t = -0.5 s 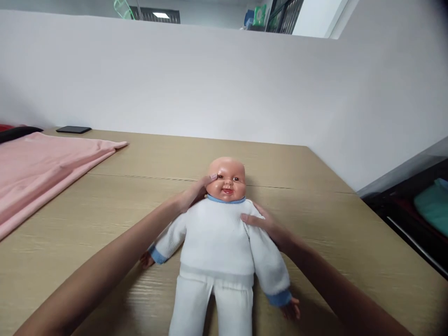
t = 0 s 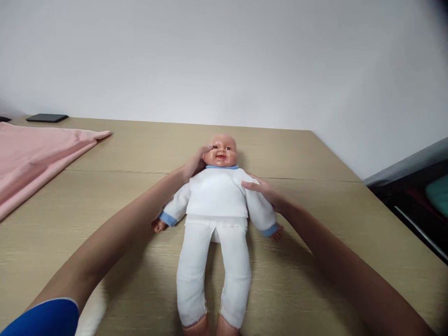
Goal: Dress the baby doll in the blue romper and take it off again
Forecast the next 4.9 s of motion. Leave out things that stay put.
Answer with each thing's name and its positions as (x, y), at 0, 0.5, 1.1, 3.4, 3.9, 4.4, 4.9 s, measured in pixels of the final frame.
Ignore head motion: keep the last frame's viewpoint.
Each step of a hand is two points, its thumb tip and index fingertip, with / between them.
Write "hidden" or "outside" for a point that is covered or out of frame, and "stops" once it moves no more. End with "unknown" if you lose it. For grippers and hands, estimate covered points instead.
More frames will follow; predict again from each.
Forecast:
baby doll in white outfit: (217, 210) (220, 201) stops
right hand: (240, 183)/(234, 177) (243, 188)/(243, 177) (252, 196)/(253, 187) unknown

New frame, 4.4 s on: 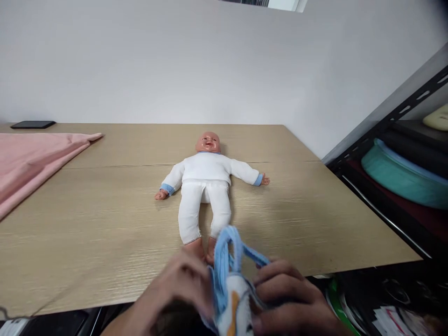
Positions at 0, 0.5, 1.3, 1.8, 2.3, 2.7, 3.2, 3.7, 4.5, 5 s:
blue elephant romper: hidden (225, 260) (229, 254) (224, 251) (203, 250) (204, 249) (207, 254) (205, 241) (201, 271) (205, 278)

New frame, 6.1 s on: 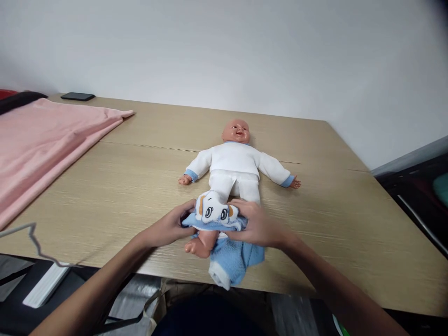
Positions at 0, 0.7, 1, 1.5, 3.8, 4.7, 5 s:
blue elephant romper: (225, 235) (228, 231) (240, 234) (250, 237) (253, 254) (260, 260) (258, 260)
left hand: (202, 229)/(209, 209) (194, 206)/(190, 205) (233, 233)/(235, 200) (245, 231)/(240, 221) (248, 279)/(237, 247) (256, 264)/(239, 253) (249, 266)/(246, 243)
right hand: (222, 233)/(221, 220) (252, 237)/(251, 230) (245, 240)/(246, 217) (271, 238)/(273, 223) (264, 270)/(255, 240) (267, 269)/(269, 257) (269, 267)/(264, 256)

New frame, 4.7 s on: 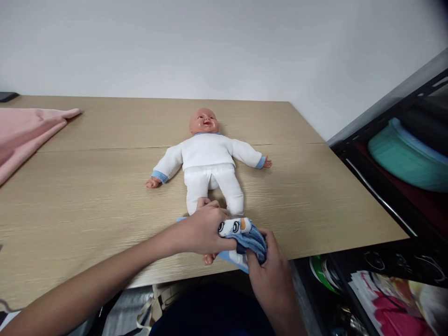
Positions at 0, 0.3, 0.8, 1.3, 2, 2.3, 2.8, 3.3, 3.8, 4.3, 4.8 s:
baby doll in white outfit: (209, 164) (209, 164) (209, 164) (209, 164) (209, 164) (209, 164) (209, 164) (209, 164) (209, 164) (208, 147) (205, 149)
blue elephant romper: (242, 241) (241, 240) (233, 236) (234, 222) (215, 225) (211, 224) (215, 202) (214, 188) (215, 173) (216, 179) (215, 184)
left hand: (238, 245)/(221, 240) (233, 248)/(228, 228) (224, 228)/(230, 219) (224, 226)/(223, 220) (189, 229)/(187, 225) (190, 220)/(190, 214) (188, 183)/(187, 184) (190, 160)/(186, 165) (194, 146)/(187, 152) (188, 170)/(190, 168) (185, 164)/(189, 165)
right hand: (250, 246)/(251, 235) (251, 244)/(247, 235) (235, 244)/(239, 226) (244, 225)/(244, 218) (246, 199)/(244, 200) (238, 213)/(240, 212) (235, 175)/(235, 181) (227, 159)/(231, 165) (225, 140)/(229, 146) (237, 167)/(235, 164) (234, 165)/(227, 165)

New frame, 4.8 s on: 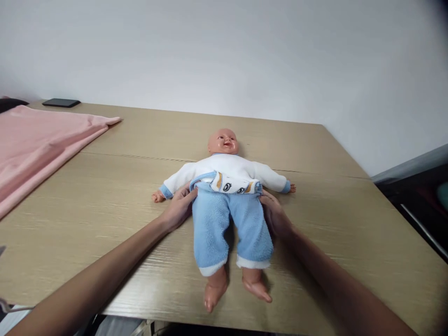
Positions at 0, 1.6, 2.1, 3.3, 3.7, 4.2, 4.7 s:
baby doll in white outfit: (227, 179) (227, 177) (227, 177) (208, 174) (212, 175) (205, 172) (213, 175)
blue elephant romper: (231, 213) (229, 199) (227, 196) (220, 199) (213, 197) (211, 195) (219, 201)
left hand: (203, 187)/(206, 186) (199, 184)/(197, 184) (198, 176)/(197, 176) (192, 171)/(190, 174) (186, 175)/(187, 178) (175, 171)/(174, 172) (185, 154)/(182, 157)
right hand: (255, 194)/(247, 191) (257, 181)/(251, 179) (257, 175)/(250, 174) (190, 149)/(190, 152) (176, 173)/(173, 170) (196, 164)/(186, 163) (197, 154)/(201, 158)

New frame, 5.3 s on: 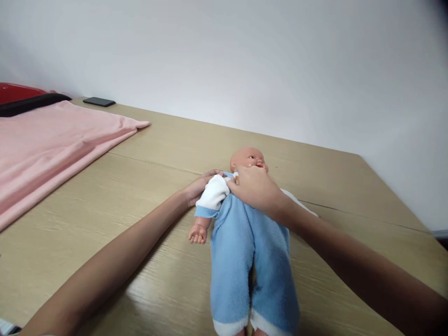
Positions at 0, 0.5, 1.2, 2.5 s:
baby doll in white outfit: (246, 209) (249, 213) (252, 212) (253, 222)
blue elephant romper: (251, 245) (256, 251) (255, 241) (258, 250)
right hand: (232, 177)/(236, 178) (241, 185)/(243, 187) (254, 190)/(261, 200) (304, 215)/(318, 205)

